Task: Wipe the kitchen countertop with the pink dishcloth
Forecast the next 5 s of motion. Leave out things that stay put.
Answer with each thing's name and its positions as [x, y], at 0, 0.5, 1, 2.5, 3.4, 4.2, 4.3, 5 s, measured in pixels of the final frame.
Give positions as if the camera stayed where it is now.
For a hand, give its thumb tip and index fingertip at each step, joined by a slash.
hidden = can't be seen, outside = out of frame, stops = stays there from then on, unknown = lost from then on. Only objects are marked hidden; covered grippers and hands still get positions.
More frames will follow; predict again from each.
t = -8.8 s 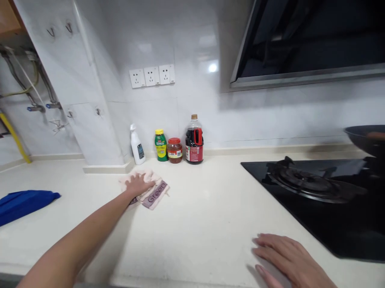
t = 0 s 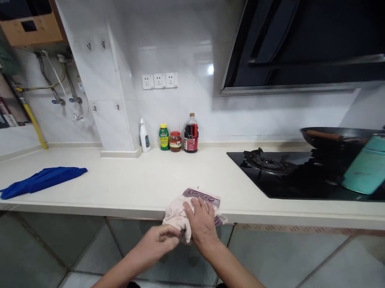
pink dishcloth: [191, 214] [192, 217] [289, 221] [276, 219] [212, 220] [229, 197] [229, 192] [207, 203]
left hand: [178, 235]/[180, 234] [160, 193]/[159, 191] [162, 194]/[160, 191] [162, 192]/[160, 190] [163, 194]/[162, 191] [162, 196]/[162, 192] [162, 196]/[162, 192] [161, 192]/[160, 190]
right hand: [187, 216]/[183, 204] [190, 216]/[186, 210] [288, 218]/[284, 208] [282, 214]/[273, 207] [214, 218]/[207, 208] [228, 187]/[229, 179] [220, 186]/[224, 177] [201, 201]/[199, 190]

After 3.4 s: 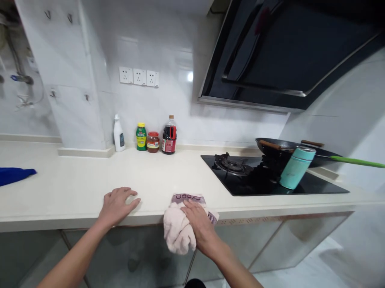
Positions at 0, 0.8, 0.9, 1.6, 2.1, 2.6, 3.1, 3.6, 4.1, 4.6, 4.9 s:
pink dishcloth: [185, 222] [201, 198] [202, 193] [181, 205] [214, 206] [195, 168] [136, 183] [197, 174] [144, 209] [195, 189] [209, 208]
left hand: [137, 199]/[136, 196] [136, 201]/[136, 197] [136, 201]/[136, 197] [135, 197]/[133, 195] [98, 204]/[100, 198] [76, 206]/[79, 196] [74, 203]/[79, 196] [75, 202]/[79, 195] [75, 199]/[80, 194] stops
right hand: [187, 220]/[182, 211] [201, 188]/[202, 181] [194, 188]/[198, 179] [176, 203]/[174, 193] [206, 199]/[205, 190] [188, 166]/[192, 163] [130, 183]/[130, 175] [191, 172]/[192, 167] [136, 208]/[137, 195] [190, 186]/[190, 180] [205, 202]/[203, 194]

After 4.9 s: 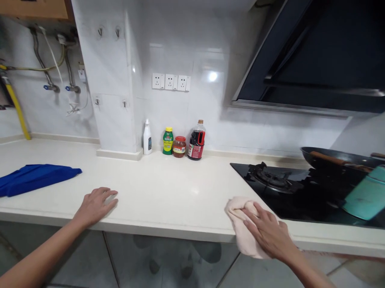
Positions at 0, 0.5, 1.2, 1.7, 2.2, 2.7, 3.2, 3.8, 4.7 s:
pink dishcloth: [250, 227] [161, 227] [203, 174] [159, 166] [129, 197] [196, 173] [151, 196] [182, 186] [123, 222]
left hand: [115, 199]/[117, 195] [114, 200]/[116, 196] [115, 203]/[116, 198] [113, 203]/[115, 199] [112, 198]/[113, 194] [112, 197]/[112, 197] [110, 194]/[112, 196] [108, 192]/[110, 197] [106, 190]/[110, 196]
right hand: [246, 220]/[241, 209] [159, 236]/[153, 218] [201, 171]/[203, 168] [155, 165]/[157, 162] [122, 197]/[120, 189] [195, 170]/[196, 167] [145, 198]/[145, 186] [183, 183]/[179, 179] [115, 237]/[113, 216]

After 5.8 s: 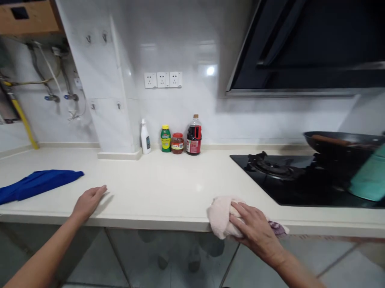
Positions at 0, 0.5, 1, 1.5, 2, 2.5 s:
pink dishcloth: [235, 219] [306, 218] [210, 217] [238, 201] [241, 207] [146, 209]
right hand: [235, 231]/[228, 218] [305, 230]/[298, 215] [208, 219]/[204, 213] [242, 196]/[240, 190] [235, 194]/[239, 186] [134, 221]/[138, 197]

